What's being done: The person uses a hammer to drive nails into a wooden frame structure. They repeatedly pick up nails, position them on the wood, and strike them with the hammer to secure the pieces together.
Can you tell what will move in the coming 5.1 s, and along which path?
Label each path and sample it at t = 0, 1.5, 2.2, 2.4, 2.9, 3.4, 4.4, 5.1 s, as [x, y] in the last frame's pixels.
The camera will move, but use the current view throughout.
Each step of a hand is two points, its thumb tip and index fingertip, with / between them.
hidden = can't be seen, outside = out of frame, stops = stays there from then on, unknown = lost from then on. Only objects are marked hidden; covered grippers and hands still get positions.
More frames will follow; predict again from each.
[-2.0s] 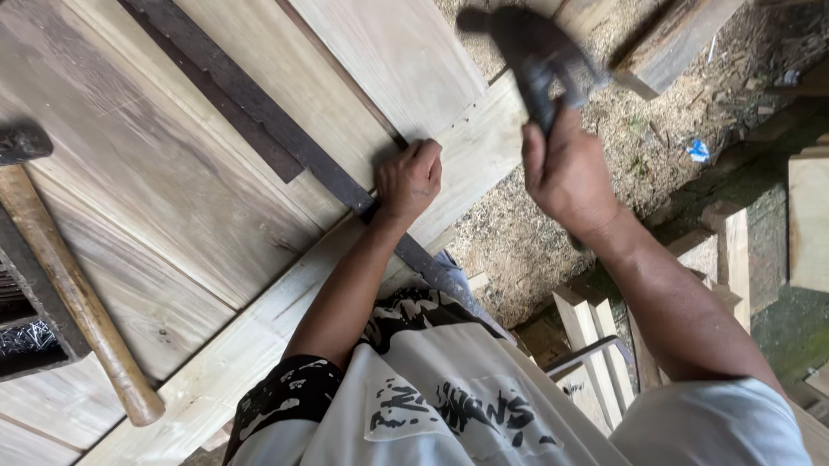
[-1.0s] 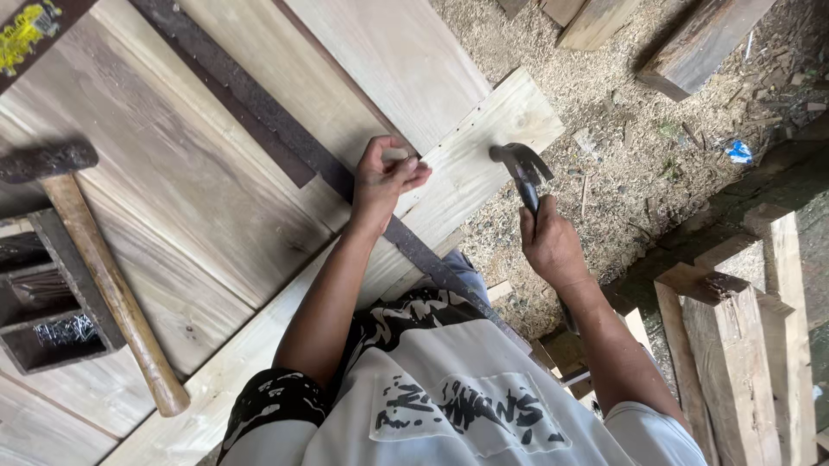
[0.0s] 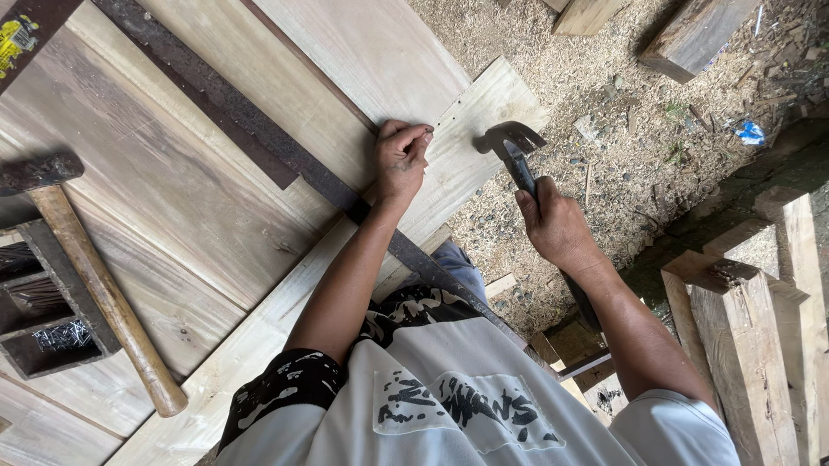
black claw hammer: [526, 184] [471, 140] [470, 85] [471, 116] [471, 146] [477, 140] [514, 213] [524, 301]
small steel nail: [430, 131] [429, 127] [414, 137] [414, 137] [414, 137] [414, 137] hidden hidden
left hand: [430, 135]/[433, 131] [432, 131]/[432, 129] [417, 179]/[408, 179] [421, 172]/[408, 171] [420, 169]/[408, 169] [422, 173]/[410, 172] [422, 178]/[420, 181] [195, 367]/[192, 362]
right hand: [523, 194]/[530, 203] [467, 145]/[490, 151] [482, 113]/[497, 126] [470, 130]/[486, 135] [472, 161]/[493, 164] [478, 138]/[496, 142] [508, 223]/[525, 224] [493, 291]/[493, 296]

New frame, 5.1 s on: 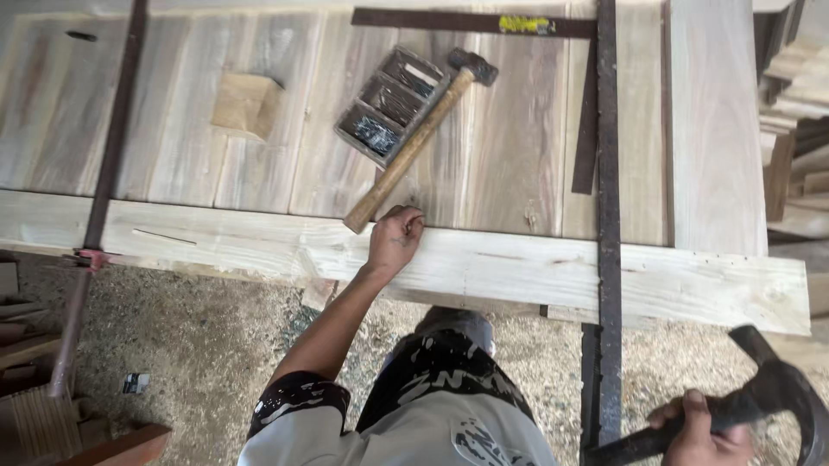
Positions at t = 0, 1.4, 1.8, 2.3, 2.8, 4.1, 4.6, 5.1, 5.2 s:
black claw hammer: [725, 413] [559, 371] [554, 361] [553, 369] outside outside outside outside outside
handful of small nails: hidden [372, 154] hidden hidden hidden outside outside hidden hidden
left hand: [418, 221]/[420, 217] [370, 146]/[364, 141] [342, 125]/[346, 132] [521, 323]/[507, 328] outside outside outside outside outside
right hand: [695, 382]/[690, 386] [534, 363]/[533, 374] [528, 357]/[522, 366] [533, 367]/[545, 370] outside outside outside outside outside

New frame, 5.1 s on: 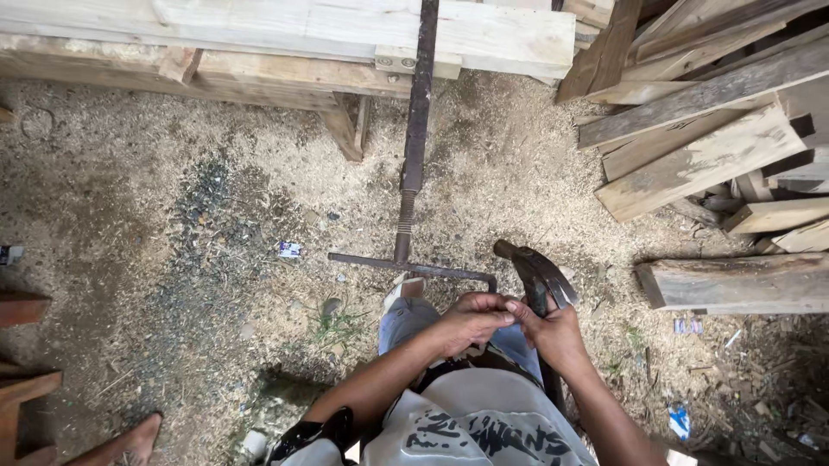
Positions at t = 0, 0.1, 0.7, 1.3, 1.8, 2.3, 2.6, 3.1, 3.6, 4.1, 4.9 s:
black claw hammer: [538, 298] [552, 289] [692, 288] [690, 126] outside outside outside outside outside outside outside
left hand: [511, 322]/[516, 320] [529, 315]/[533, 310] [605, 277]/[605, 275] [578, 74]/[577, 74] outside outside outside outside outside outside outside
right hand: [511, 308]/[518, 316] [527, 299]/[532, 304] [674, 295]/[680, 307] [680, 137]/[681, 144] [673, 12]/[677, 19] outside outside outside outside outside outside

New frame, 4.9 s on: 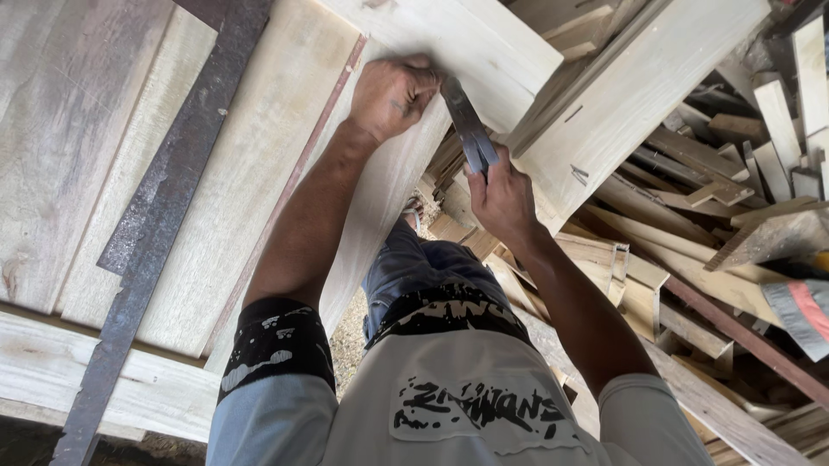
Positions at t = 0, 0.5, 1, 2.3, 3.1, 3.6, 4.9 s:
black claw hammer: [477, 142] [502, 145] [514, 160] [533, 160] [498, 117] [502, 117] [517, 115]
left hand: [434, 89]/[448, 81] [428, 87]/[447, 82] [435, 93]/[448, 82] [412, 89]/[427, 68] [396, 81]/[407, 62] [403, 94]/[413, 84] [389, 85]/[401, 70]
right hand: [471, 160]/[483, 143] [483, 163]/[488, 147] [490, 177]/[495, 159] [505, 172]/[510, 145] [481, 129]/[492, 114] [486, 140]/[498, 124] [503, 143]/[514, 136]

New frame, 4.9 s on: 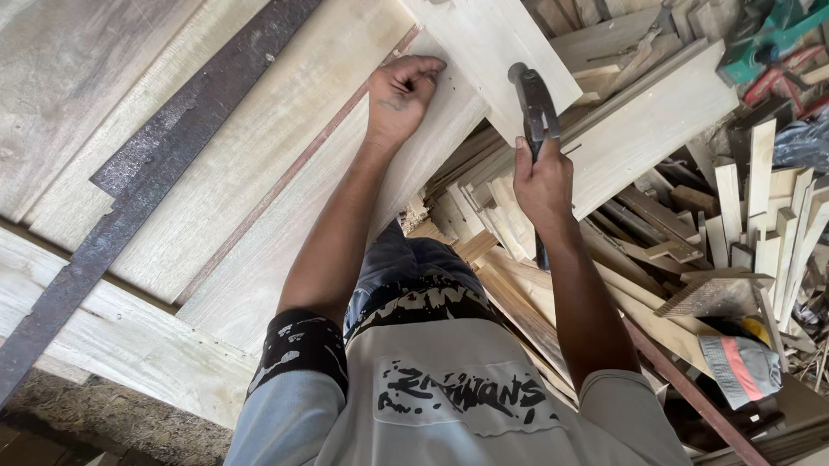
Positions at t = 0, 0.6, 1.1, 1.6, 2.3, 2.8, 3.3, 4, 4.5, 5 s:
black claw hammer: [538, 129] [505, 133] [511, 110] [507, 139] [513, 187] [514, 169] [508, 156] [464, 137] [512, 114] [468, 120]
handful of small nails: hidden [448, 145] [460, 128] hidden hidden hidden hidden hidden hidden hidden
small steel nail: hidden hidden [473, 117] [459, 139] [444, 45] [446, 48] [444, 53] [446, 43] stops
left hand: [430, 74]/[444, 64] [430, 113]/[467, 91] [454, 101]/[470, 98] [450, 134]/[454, 130] [436, 47]/[445, 38] [438, 52]/[446, 41] [439, 53]/[447, 42] [438, 48]/[452, 36] [369, 98]/[379, 78] [376, 103]/[382, 87]
right hand: [520, 151]/[530, 148] [458, 148]/[479, 130] [472, 123]/[487, 112] [475, 144]/[491, 138] [484, 191]/[500, 195] [493, 166]/[495, 181] [492, 157]/[494, 157] [467, 138]/[477, 133] [492, 135]/[501, 128] [469, 123]/[485, 113]

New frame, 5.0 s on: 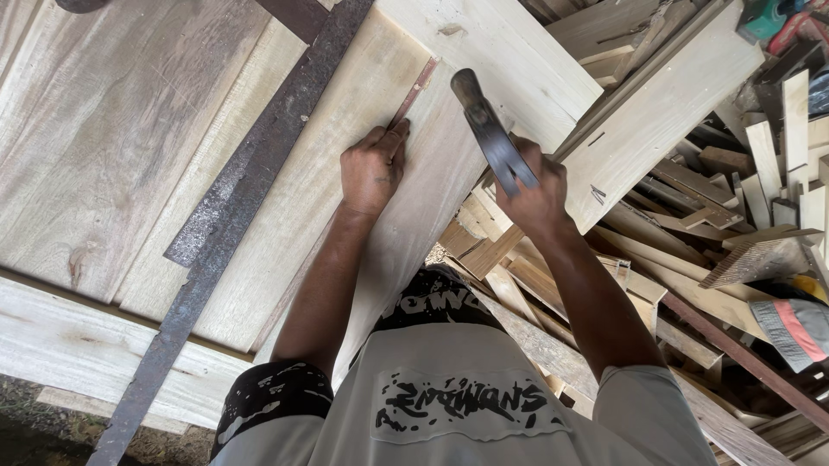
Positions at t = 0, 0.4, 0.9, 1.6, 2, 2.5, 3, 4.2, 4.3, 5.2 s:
black claw hammer: [496, 145] [541, 156] [525, 165] [517, 113] [506, 116] [521, 134] [499, 124] [521, 187] [525, 192] [555, 197]
left hand: [403, 140]/[407, 125] [399, 139]/[406, 122] [402, 142]/[408, 127] [399, 139]/[407, 124] [402, 137]/[408, 125] [398, 137]/[404, 125] [400, 137]/[407, 126] [475, 194]/[483, 146] [481, 198]/[491, 153] [466, 139]/[470, 137]
right hand: [498, 148]/[511, 136] [518, 163]/[524, 147] [509, 165]/[525, 147] [503, 141]/[518, 129] [502, 137]/[519, 125] [505, 149]/[515, 148] [496, 127]/[513, 118] [484, 190]/[506, 180] [490, 195]/[509, 185] [525, 199]/[538, 200]

